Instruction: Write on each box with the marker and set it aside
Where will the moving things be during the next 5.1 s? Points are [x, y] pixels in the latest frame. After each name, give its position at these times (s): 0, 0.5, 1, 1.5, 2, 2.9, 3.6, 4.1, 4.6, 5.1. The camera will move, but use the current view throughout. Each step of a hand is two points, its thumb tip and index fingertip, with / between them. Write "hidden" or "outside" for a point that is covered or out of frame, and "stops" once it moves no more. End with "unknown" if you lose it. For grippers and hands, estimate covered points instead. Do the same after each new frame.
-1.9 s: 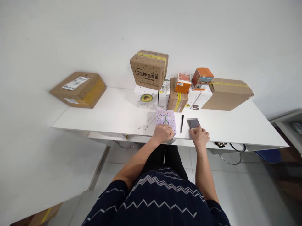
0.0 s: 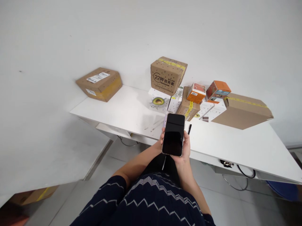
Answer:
small purple patterned box: [166, 122] [166, 122] [166, 122] [173, 128] [172, 128] [141, 97] stops
black marker pen: [189, 130] [189, 130] [189, 130] [189, 130] [189, 130] [178, 129] [177, 128] [178, 131] stops
smartphone in a clear case: [174, 134] [174, 134] [186, 136] [208, 139] [207, 143] stops
brown BOPP carton with shipping label: [100, 84] [100, 84] [100, 84] [100, 84] [100, 84] [100, 84] [94, 86] [97, 95] [111, 96] [123, 97]
right hand: [183, 130]/[169, 126] [184, 130]/[169, 125] [196, 132]/[182, 127] [204, 139]/[211, 137] [192, 134]/[196, 134] [180, 134]/[181, 135] stops

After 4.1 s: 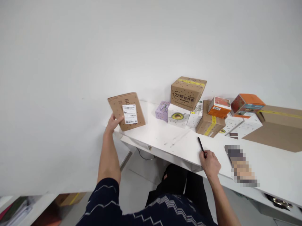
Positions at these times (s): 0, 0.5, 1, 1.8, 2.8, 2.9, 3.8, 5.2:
black marker pen: [202, 147] [204, 146] [204, 146] [247, 156] [263, 165] [272, 168] hidden [227, 146]
brown BOPP carton with shipping label: [127, 111] [137, 112] [147, 112] [202, 144] [206, 144] [206, 144] [207, 143] [212, 143]
right hand: [204, 151]/[205, 152] [203, 151]/[204, 152] [204, 151]/[205, 151] [234, 160]/[232, 162] [244, 165]/[241, 166] [251, 168]/[246, 166] unknown

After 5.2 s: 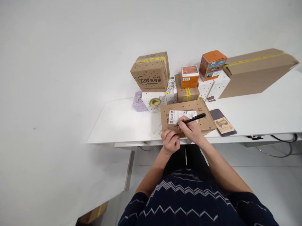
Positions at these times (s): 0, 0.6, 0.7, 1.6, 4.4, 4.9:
black marker pen: [191, 120] [187, 120] [187, 120] [210, 118] hidden hidden
smartphone in a clear case: [223, 122] [223, 122] [223, 122] [223, 122] [174, 143] [173, 144]
brown BOPP carton with shipping label: [187, 119] [187, 118] [187, 118] [187, 119] [179, 122] [179, 122]
right hand: [179, 121]/[178, 125] [177, 123]/[177, 128] [177, 123]/[177, 128] [208, 123]/[209, 126] [180, 133]/[165, 138] [179, 134]/[164, 138]

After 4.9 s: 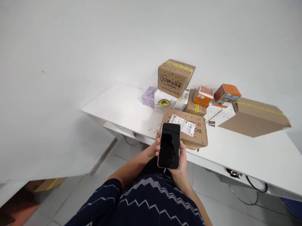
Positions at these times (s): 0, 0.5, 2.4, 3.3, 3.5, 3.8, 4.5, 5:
small purple patterned box: [149, 97] [149, 97] [149, 97] [149, 97] [150, 96] [150, 96] [158, 129] [171, 133]
smartphone in a clear case: [169, 146] [188, 151] [217, 153] stops
brown BOPP carton with shipping label: [185, 129] [185, 129] [102, 111] [104, 89] stops
right hand: [178, 139]/[163, 137] [199, 149]/[182, 139] [164, 142]/[164, 136] [171, 139]/[170, 137] [171, 139]/[170, 137] [171, 140]/[170, 137] [176, 139]/[174, 137] [183, 138]/[181, 139]

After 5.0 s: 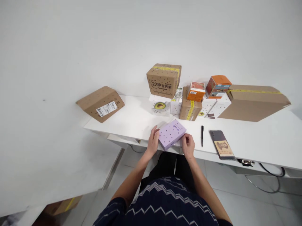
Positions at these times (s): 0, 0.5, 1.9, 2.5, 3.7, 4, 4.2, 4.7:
black marker pen: [202, 136] [202, 136] [202, 136] [202, 136] [199, 134] [215, 123] [191, 121] [180, 121]
left hand: [158, 133]/[158, 127] [166, 140]/[157, 130] [162, 140]/[162, 131] [159, 135]/[159, 128] [169, 140]/[163, 128] [171, 141]/[163, 128] [171, 140]/[160, 127] [170, 140]/[164, 127]
right hand: [184, 136]/[183, 138] [184, 137]/[183, 136] [186, 138]/[184, 146] [189, 138]/[177, 138] [199, 137]/[200, 140] [201, 124]/[201, 125] [180, 122]/[178, 122] [170, 125]/[169, 126]

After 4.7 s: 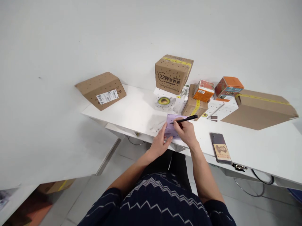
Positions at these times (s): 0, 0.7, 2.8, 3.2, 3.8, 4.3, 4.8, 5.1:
small purple patterned box: [176, 126] [178, 126] [177, 123] [177, 123] [175, 127] [124, 105] [115, 93] [111, 94]
black marker pen: [185, 119] [218, 123] [197, 134] [197, 134] [197, 134] [197, 134] [197, 134] hidden
smartphone in a clear case: [220, 148] [220, 148] hidden [184, 146] [221, 145] stops
brown BOPP carton with shipping label: [101, 90] [101, 90] [101, 90] [101, 90] [101, 90] [101, 90] [90, 88] [89, 87]
right hand: [174, 122]/[173, 123] [202, 124]/[199, 127] unknown

